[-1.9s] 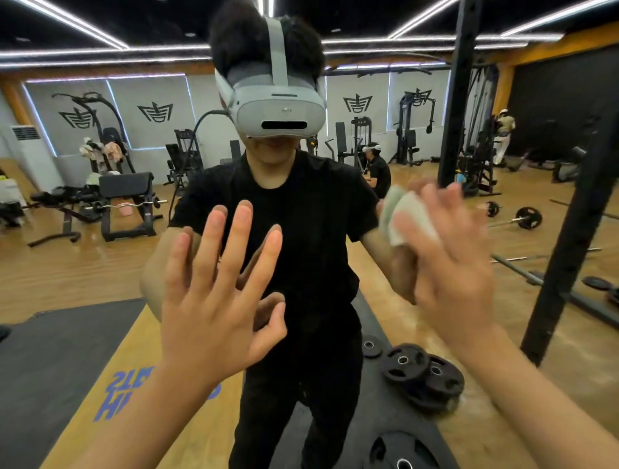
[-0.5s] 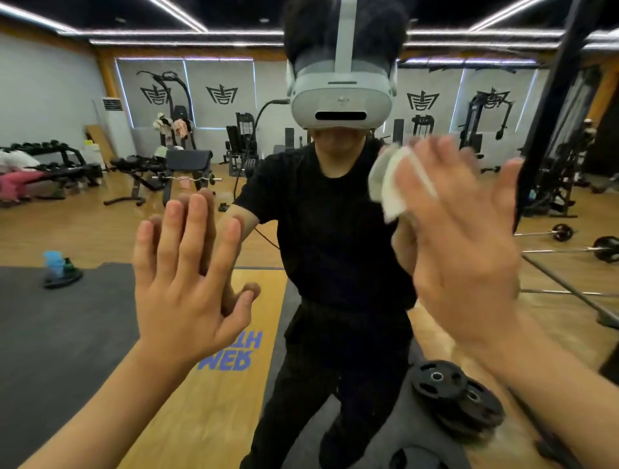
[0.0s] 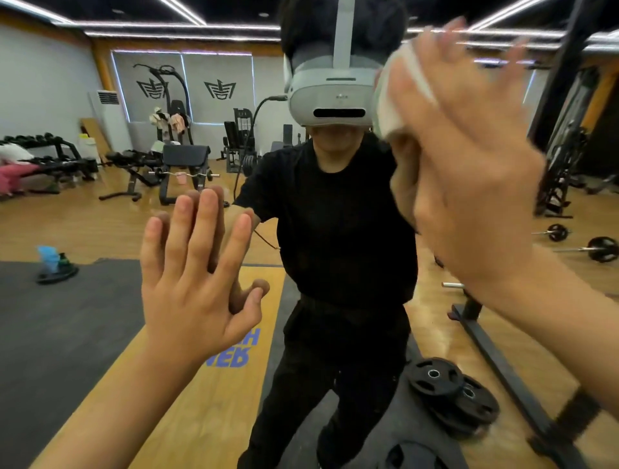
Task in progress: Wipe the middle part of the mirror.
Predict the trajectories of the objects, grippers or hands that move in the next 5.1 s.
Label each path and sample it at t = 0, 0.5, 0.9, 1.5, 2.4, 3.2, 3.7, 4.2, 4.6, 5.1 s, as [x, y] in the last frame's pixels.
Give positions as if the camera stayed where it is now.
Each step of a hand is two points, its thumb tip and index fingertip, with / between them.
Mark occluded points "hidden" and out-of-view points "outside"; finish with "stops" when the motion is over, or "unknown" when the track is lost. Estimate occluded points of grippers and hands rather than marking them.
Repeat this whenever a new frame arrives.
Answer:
folded white wipe: [404, 89] [362, 106] [332, 141] [275, 232] [179, 272] [113, 168] [151, 144] [89, 259] [105, 262] [22, 288]
left hand: [258, 274]/[241, 207] [259, 273]/[243, 207] [257, 275]/[241, 204] [82, 259]/[52, 188] [69, 264]/[47, 200] [70, 267]/[49, 202] [68, 266]/[44, 202] [71, 269]/[48, 204] outside outside
right hand: [424, 121]/[407, 73] [380, 139]/[361, 93] [353, 180]/[323, 135] [299, 244]/[272, 201] [202, 275]/[171, 240] [132, 195]/[107, 149] [155, 171]/[155, 124] [112, 270]/[85, 238] [114, 272]/[98, 241] [27, 304]/[10, 269]

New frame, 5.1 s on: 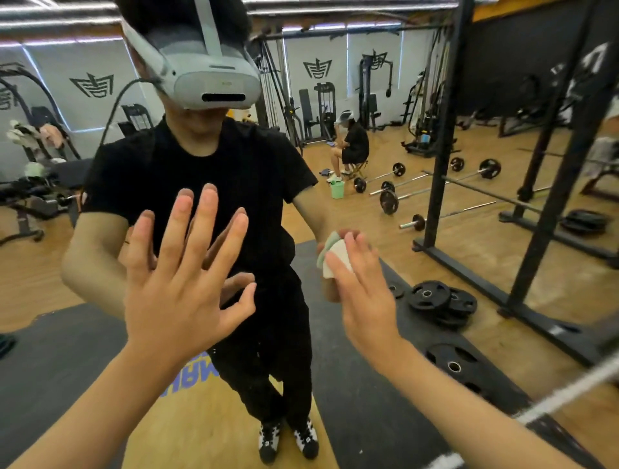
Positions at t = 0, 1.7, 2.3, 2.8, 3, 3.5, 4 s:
folded white wipe: [338, 258] [328, 214] [308, 300] [292, 292] [301, 149] [280, 178] [276, 249]
right hand: [334, 273]/[330, 245] [319, 238]/[309, 204] [311, 288]/[285, 283] [298, 290]/[275, 275] [306, 166]/[301, 116] [291, 197]/[278, 154] [273, 270]/[275, 219]

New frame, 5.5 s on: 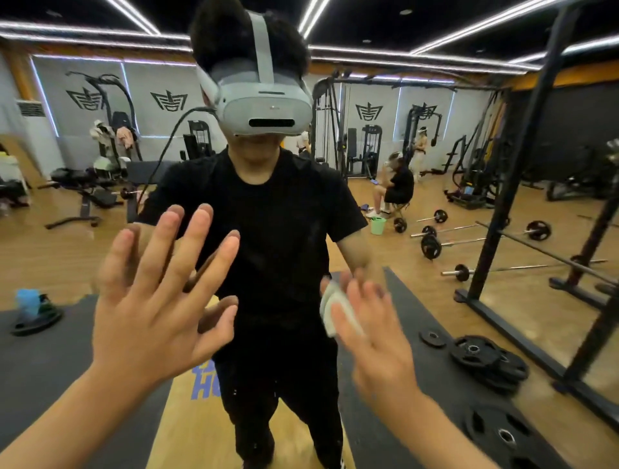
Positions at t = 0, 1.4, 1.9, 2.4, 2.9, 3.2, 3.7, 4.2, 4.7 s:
folded white wipe: [340, 313] [287, 281] [308, 214] [291, 175] [260, 207] [264, 226] [208, 281] [140, 238] [19, 246]
left hand: [227, 288]/[225, 225] [224, 290]/[223, 227] [225, 290]/[222, 228] [224, 292]/[220, 230] [228, 296]/[224, 230] [95, 311]/[76, 236] outside outside outside
right hand: [346, 316]/[337, 290] [286, 298]/[289, 268] [306, 237]/[311, 200] [288, 198]/[297, 159] [261, 222]/[258, 187] [264, 241]/[256, 204] [199, 298]/[215, 260] [130, 262]/[144, 219] outside/[51, 222]

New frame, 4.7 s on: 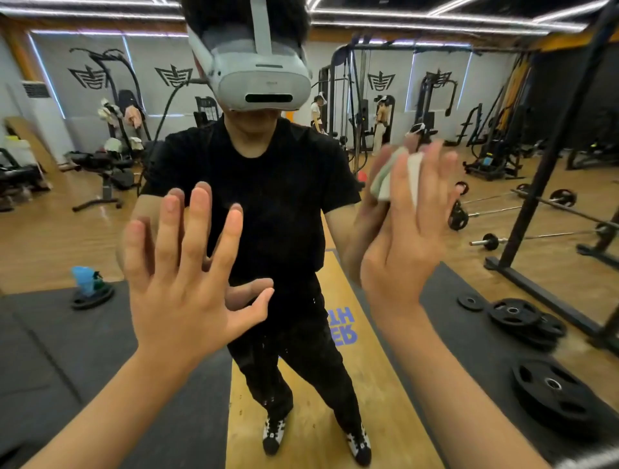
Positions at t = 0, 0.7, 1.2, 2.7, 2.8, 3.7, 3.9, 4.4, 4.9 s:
folded white wipe: [402, 179] [324, 297] [313, 298] [383, 206] [347, 304] [424, 200] [329, 247] [318, 220] [235, 232]
left hand: [264, 270]/[222, 204] [260, 270]/[227, 204] [258, 271]/[230, 204] [242, 267]/[226, 207] [242, 267]/[226, 208] [245, 271]/[229, 210] [246, 271]/[226, 208] [93, 274]/[64, 203] [42, 271]/outside
right hand: [401, 195]/[400, 163] [326, 302]/[320, 268] [316, 301]/[308, 268] [378, 215]/[375, 183] [356, 300]/[333, 277] [400, 219]/[423, 178] [330, 258]/[318, 229] [317, 229]/[325, 196] [224, 242]/[241, 205]

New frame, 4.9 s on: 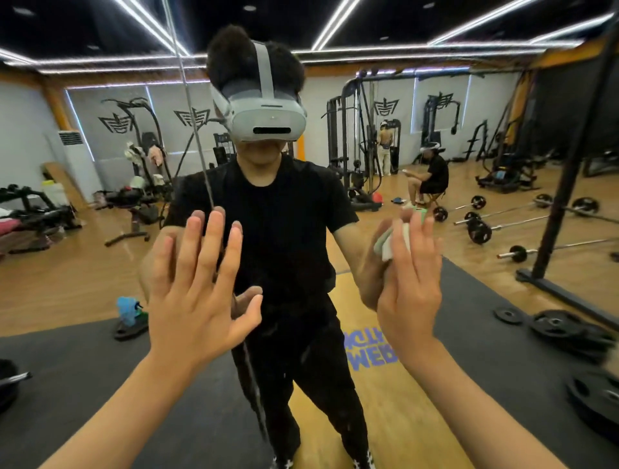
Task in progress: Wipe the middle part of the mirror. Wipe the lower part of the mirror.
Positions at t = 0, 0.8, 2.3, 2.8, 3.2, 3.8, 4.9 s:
folded white wipe: [399, 243] [314, 239] [282, 302] [304, 268] [293, 341] [277, 295] [264, 350]
left hand: [250, 281]/[228, 219] [247, 276]/[220, 219] [244, 275]/[219, 221] [243, 275]/[211, 222] [249, 319]/[257, 271] [244, 324]/[257, 276] [242, 323]/[257, 277]
right hand: [397, 250]/[396, 223] [309, 253]/[313, 225] [285, 309]/[279, 283] [312, 282]/[315, 249] [299, 343]/[295, 318] [286, 308]/[292, 280] [275, 364]/[280, 335]

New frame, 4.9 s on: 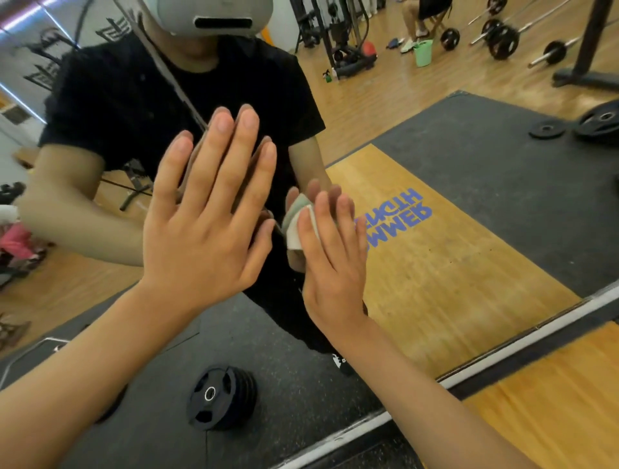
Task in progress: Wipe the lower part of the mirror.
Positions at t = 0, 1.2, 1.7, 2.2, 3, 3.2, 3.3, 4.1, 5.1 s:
folded white wipe: [304, 228] [337, 244] [352, 264] [369, 265] [335, 222] [373, 274] [404, 299] [361, 230] [446, 251]
left hand: [263, 205]/[255, 131] [261, 205]/[251, 131] [259, 203]/[251, 129] [260, 204]/[251, 128] [309, 230]/[315, 167] [329, 217]/[336, 153] [345, 219]/[338, 149] [340, 218]/[336, 153] [336, 216]/[333, 154]
right hand: [321, 239]/[316, 205] [341, 251]/[340, 217] [355, 275]/[350, 243] [371, 270]/[379, 240] [334, 233]/[336, 199] [376, 282]/[379, 258] [402, 305]/[416, 282] [363, 238]/[372, 209] [444, 263]/[461, 241]

